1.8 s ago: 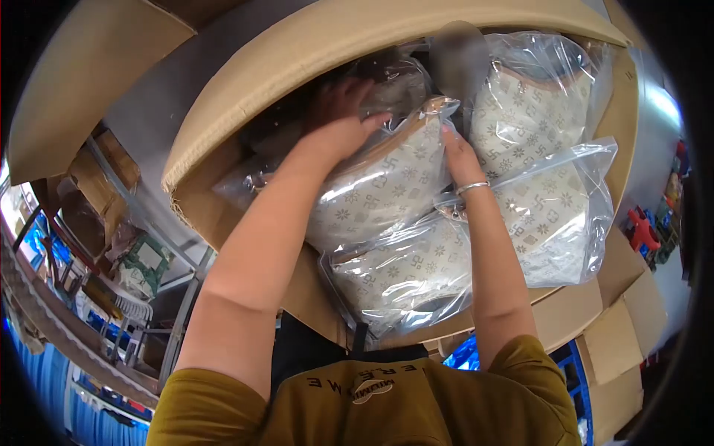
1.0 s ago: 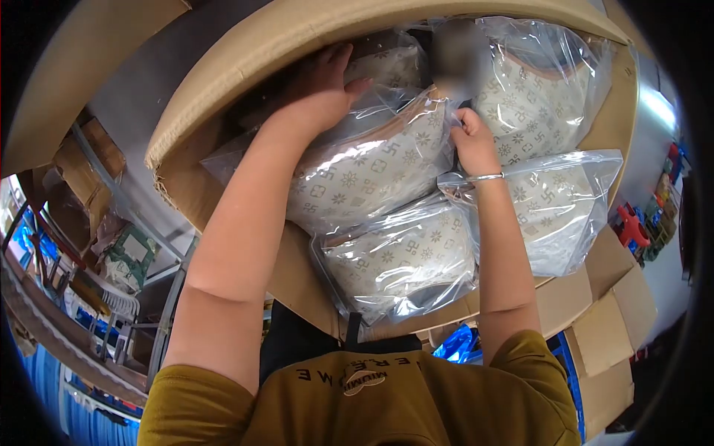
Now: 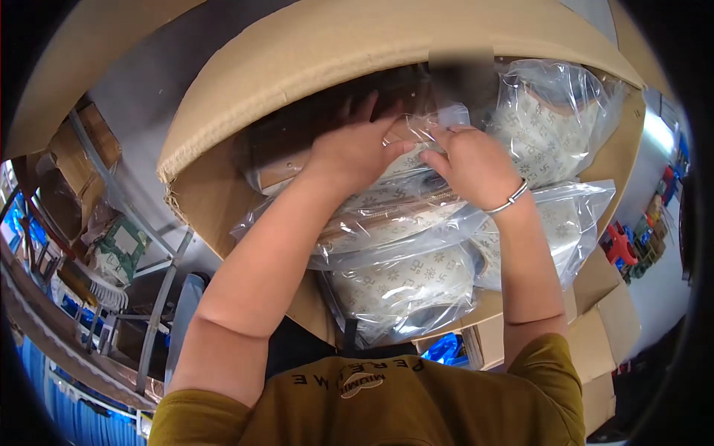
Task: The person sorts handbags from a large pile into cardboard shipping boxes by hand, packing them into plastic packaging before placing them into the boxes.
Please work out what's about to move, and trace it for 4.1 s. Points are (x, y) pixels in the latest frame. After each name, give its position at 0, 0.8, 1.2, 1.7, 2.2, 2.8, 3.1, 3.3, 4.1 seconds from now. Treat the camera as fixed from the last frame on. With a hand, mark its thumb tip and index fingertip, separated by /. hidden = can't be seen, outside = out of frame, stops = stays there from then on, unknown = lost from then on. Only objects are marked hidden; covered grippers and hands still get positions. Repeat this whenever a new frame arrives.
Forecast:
plastic-wrapped beige handbag: (385, 221) (385, 221) (385, 221) (385, 221) (385, 221) (385, 221) (407, 196) (392, 181) (436, 185)
plastic-wrapped beige handbag: (346, 156) (356, 165) (388, 178) (378, 183) (372, 185) (373, 143) (435, 107) hidden hidden
plastic-wrapped beige handbag: (547, 234) (547, 234) (547, 234) (547, 234) (547, 234) (547, 234) (547, 234) (547, 234) (507, 216)
left hand: (405, 144)/(395, 102) (400, 200)/(396, 157) (432, 98)/(427, 83) (372, 97)/(372, 82) (346, 127)/(343, 123) (398, 73)/(379, 70) (417, 210)/(452, 144) (367, 169)/(393, 121) (429, 235)/(465, 198)
right hand: (432, 154)/(437, 141) (394, 77)/(395, 66) (406, 126)/(400, 122) (406, 131)/(406, 132) (406, 130)/(410, 129) (465, 227)/(494, 177) (410, 177)/(433, 135) (540, 266)/(580, 249) (548, 260)/(560, 244)

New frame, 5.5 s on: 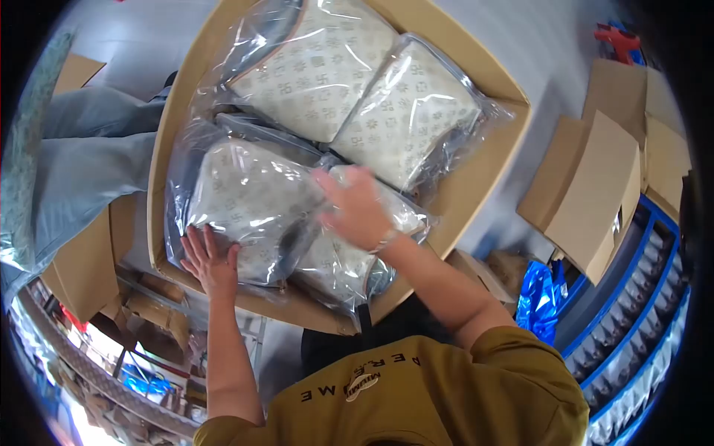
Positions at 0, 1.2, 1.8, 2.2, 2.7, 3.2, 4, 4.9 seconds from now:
left hand: (237, 247)/(208, 224) (274, 338)/(249, 327) outside unknown
right hand: (321, 219)/(320, 171) (448, 273)/(456, 256) (507, 331)/(509, 318) (492, 310)/(492, 299) (502, 333)/(504, 321) unknown

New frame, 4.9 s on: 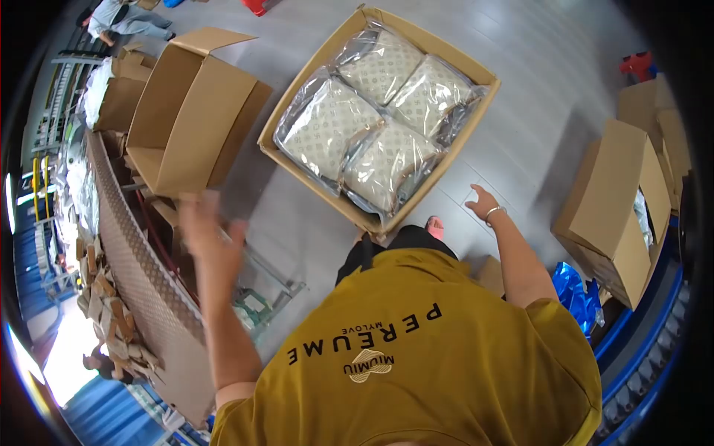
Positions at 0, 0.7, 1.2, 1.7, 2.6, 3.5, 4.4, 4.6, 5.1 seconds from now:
cardboard box of packed handbags: (377, 123) (371, 125) (380, 136) (392, 112) stops
plastic-wrapped beige handbag: (379, 64) (379, 64) (379, 64) (379, 64) (379, 64) (379, 75) (382, 48) (388, 52) (404, 69)
plastic-wrapped beige handbag: hidden hidden hidden hidden hidden hidden (372, 42) (369, 58) (380, 41)
left hand: (237, 243)/(221, 208) (313, 178)/(301, 181) (297, 193)/(287, 190) (357, 121)/(352, 101) (441, 134)/(430, 117) (388, 85)/(374, 97) (387, 61)/(380, 49) (393, 66)/(388, 56) (376, 34)/(372, 36)
right hand: (467, 207)/(473, 189) (464, 125)/(473, 130) (456, 142)/(459, 143) (469, 139)/(468, 134) (437, 87)/(433, 77) (368, 76)/(361, 75) (393, 47)/(395, 48) (376, 48)/(372, 46) (393, 62)/(394, 63)

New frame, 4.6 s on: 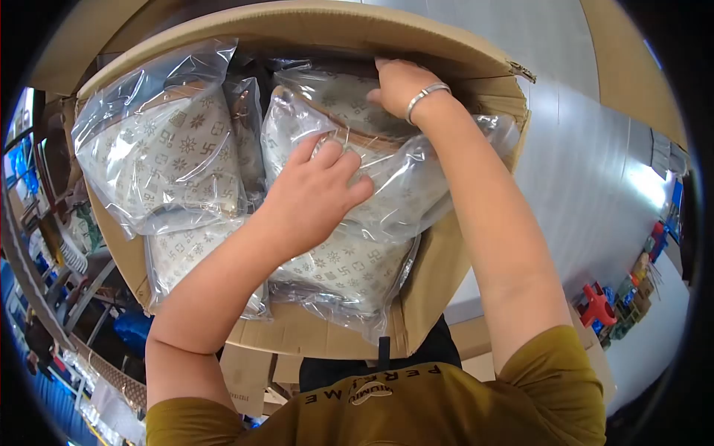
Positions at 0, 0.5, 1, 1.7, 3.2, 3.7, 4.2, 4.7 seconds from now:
plastic-wrapped beige handbag: (363, 178) (344, 244) (333, 250) (329, 244) (338, 191) (328, 172) (368, 163) (333, 157)
plastic-wrapped beige handbag: (340, 98) (382, 132) (368, 151) (342, 170) (363, 128) (346, 107) hidden hidden
left hand: (338, 207)/(356, 176) (400, 107)/(390, 85) (396, 108)/(373, 110) (363, 136)/(356, 126) (394, 101)/(386, 73) (307, 207)/(244, 154) (314, 196)/(270, 148) (331, 247)/(311, 215)
right hand: (378, 94)/(382, 75) (357, 182)/(359, 179) (366, 196)/(365, 192) (352, 112)/(352, 104) (388, 190)/(360, 165) (407, 174)/(390, 164) (356, 86)/(356, 69) (330, 154)/(330, 101)

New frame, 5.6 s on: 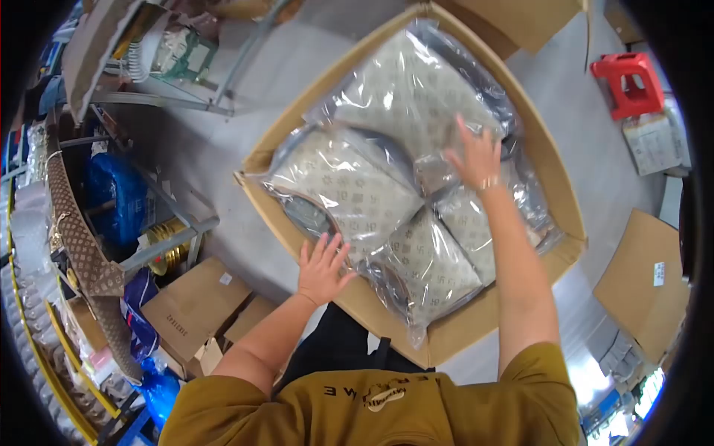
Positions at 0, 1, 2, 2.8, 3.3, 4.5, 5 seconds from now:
cardboard box of packed handbags: (413, 190) (422, 191) (420, 190) (420, 190) (425, 201) (404, 172) (444, 181)
plastic-wrapped beige handbag: (413, 95) (413, 95) (441, 116) (442, 124) stops
left hand: (353, 274)/(347, 244) (285, 243)/(267, 209) (414, 110)/(430, 83) (399, 83)/(411, 47) (344, 100)/(340, 105) (178, 86)/(197, 82) (297, 240)/(317, 214)
right hand: (449, 158)/(461, 120) (423, 291)/(433, 272) (438, 167)/(439, 177) (463, 282)/(488, 285) (450, 354)/(449, 357) (375, 337)/(408, 338) (346, 320)/(354, 323)

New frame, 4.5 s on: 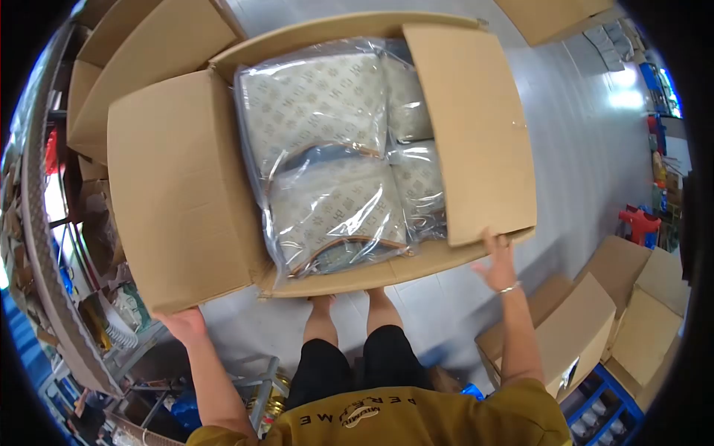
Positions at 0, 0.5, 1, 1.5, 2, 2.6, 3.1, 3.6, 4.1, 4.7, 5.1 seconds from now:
cardboard box of packed handbags: (346, 162) (372, 131) (371, 121) (371, 121) (371, 121) hidden hidden hidden hidden hidden hidden
beige handbag with tan trim: hidden hidden hidden hidden hidden (18, 166) (18, 166) (18, 166) hidden (19, 182) (19, 182)
left hand: (161, 304)/(169, 288) (348, 281)/(335, 251) (245, 410)/(225, 389) (100, 365)/(85, 368) (99, 368)/(83, 369) (73, 344)/(73, 353) (37, 278)/(34, 285) (28, 220)/(27, 225) (30, 220)/(30, 228) (36, 220)/(34, 226) (28, 217)/(27, 225)
right hand: (479, 260)/(495, 230) (452, 281)/(459, 276) (428, 248)/(422, 254) (283, 256)/(270, 248) (141, 204)/(148, 196) (28, 231)/(24, 229) (14, 192)/(18, 188) unknown

